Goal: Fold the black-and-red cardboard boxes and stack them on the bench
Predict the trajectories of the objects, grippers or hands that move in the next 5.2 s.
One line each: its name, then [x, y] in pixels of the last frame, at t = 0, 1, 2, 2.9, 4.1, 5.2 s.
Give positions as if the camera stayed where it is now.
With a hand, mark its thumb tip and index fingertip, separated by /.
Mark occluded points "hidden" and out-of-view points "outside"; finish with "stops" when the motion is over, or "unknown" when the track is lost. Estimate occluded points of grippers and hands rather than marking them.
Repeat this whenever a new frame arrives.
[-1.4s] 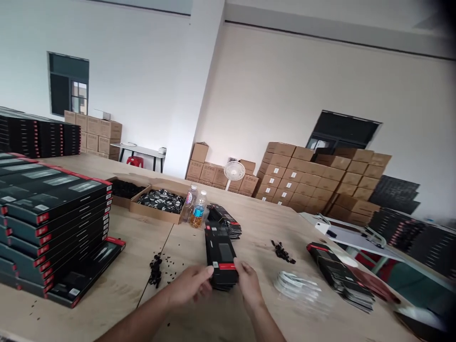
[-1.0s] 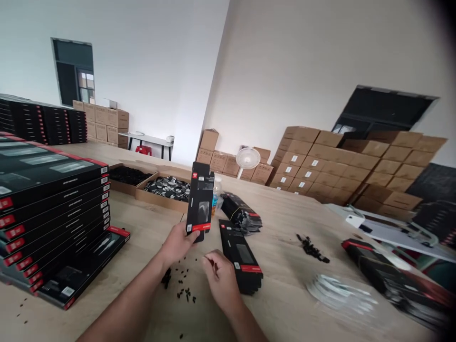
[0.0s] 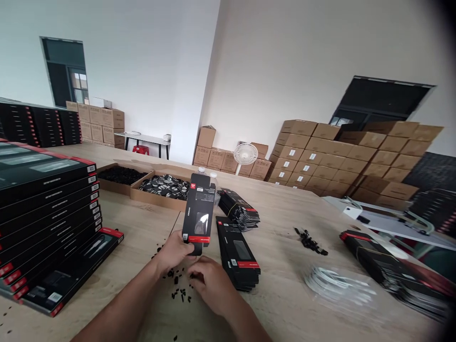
black-and-red cardboard box: [199, 212] [209, 213] [195, 257] [203, 283] [208, 250] [201, 289]
left hand: [196, 248]/[198, 242] [206, 246]/[210, 243] [197, 235]/[208, 244] [208, 242]/[228, 277] [205, 227]/[202, 227] [213, 250]/[213, 240]
right hand: [194, 276]/[185, 276] [208, 250]/[205, 254] [206, 253]/[206, 264] [231, 244]/[218, 252] [215, 237]/[213, 231] [220, 244]/[220, 251]

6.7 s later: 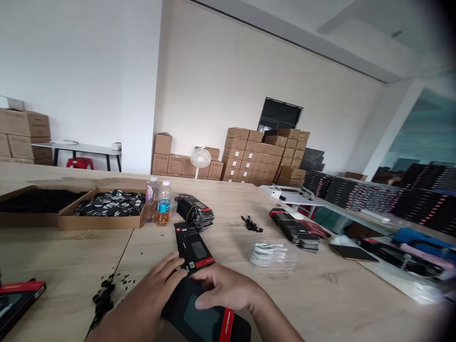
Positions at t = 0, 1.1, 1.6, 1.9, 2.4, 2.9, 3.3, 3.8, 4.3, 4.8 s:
black-and-red cardboard box: [203, 315] [184, 259] [178, 243] [190, 279] [188, 316] outside outside outside [130, 290] outside
clear tray with white cable: [270, 251] [226, 240] [173, 245] [188, 283] [188, 314] outside outside outside hidden hidden
left hand: [154, 313]/[191, 273] [153, 284]/[167, 253] [169, 274]/[164, 246] [182, 282]/[179, 246] [179, 288]/[191, 282] [191, 294]/[201, 285] [194, 284]/[204, 284] [183, 301]/[194, 292] [115, 324]/[123, 265] outside/[7, 295]
right hand: [198, 304]/[189, 289] [241, 255]/[230, 230] [191, 244]/[211, 209] [204, 271]/[214, 240] [216, 284]/[211, 284] [208, 297]/[208, 290] [211, 283]/[209, 285] [221, 308]/[210, 298] [194, 259]/[192, 248] [204, 247]/[204, 246]

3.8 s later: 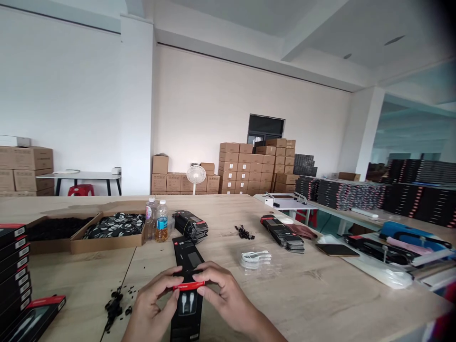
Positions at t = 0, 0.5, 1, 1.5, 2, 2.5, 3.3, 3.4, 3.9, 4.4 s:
black-and-red cardboard box: [187, 309] [135, 288] [21, 326] [13, 330] stops
black-and-red cardboard box: [189, 256] [189, 256] [191, 256] [198, 257] [173, 252] [147, 229] [159, 232] [161, 234] [161, 238] [162, 238]
left hand: [175, 288]/[182, 282] [124, 318]/[129, 269] outside/[36, 306] [155, 267]/[152, 284] [170, 263]/[175, 265] [144, 259]/[144, 254] [152, 262]/[154, 261] [153, 263]/[155, 263] [158, 264]/[164, 264] [162, 262]/[168, 261]
right hand: [199, 285]/[192, 281] [184, 259]/[183, 254] [198, 256]/[198, 256] [209, 251]/[207, 259] [187, 250]/[183, 262] [135, 306]/[130, 307] [162, 289]/[157, 290] [162, 288]/[158, 288] [165, 267]/[162, 271] [165, 265]/[162, 264]

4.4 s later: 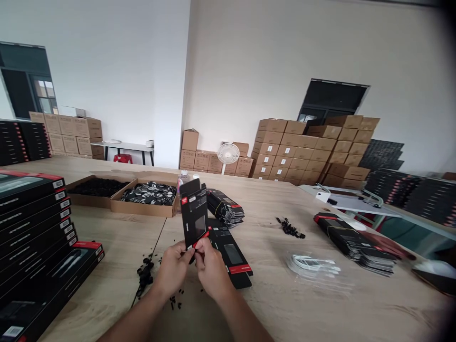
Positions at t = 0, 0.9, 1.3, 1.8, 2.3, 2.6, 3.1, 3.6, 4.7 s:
black-and-red cardboard box: [195, 217] [186, 282] [189, 285] [193, 265] [195, 282] [189, 285] [186, 291] stops
left hand: [196, 246]/[203, 246] [196, 250]/[205, 265] [191, 247]/[219, 273] [192, 237]/[194, 244] [194, 243]/[184, 226] [191, 237]/[191, 230] [197, 249]/[199, 248] [196, 254]/[198, 235] [196, 254]/[197, 234]
right hand: [199, 249]/[195, 247] [208, 237]/[207, 231] [217, 245]/[207, 253] [197, 244]/[192, 243] [202, 243]/[204, 228] [200, 245]/[199, 234] [205, 243]/[204, 241] [207, 244]/[208, 247] [209, 241]/[205, 242]

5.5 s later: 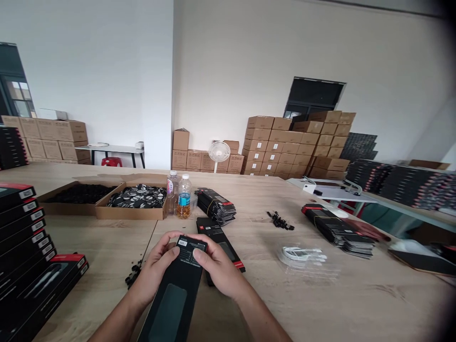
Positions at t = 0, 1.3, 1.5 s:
black-and-red cardboard box: [175, 294] [221, 309] [215, 270]
clear tray with white cable: [304, 255] [297, 253] [284, 265]
left hand: [181, 244]/[183, 233] [180, 312]/[206, 280] [182, 291]/[197, 254]
right hand: [195, 246]/[187, 235] [311, 275]/[291, 238] [301, 291]/[278, 243]

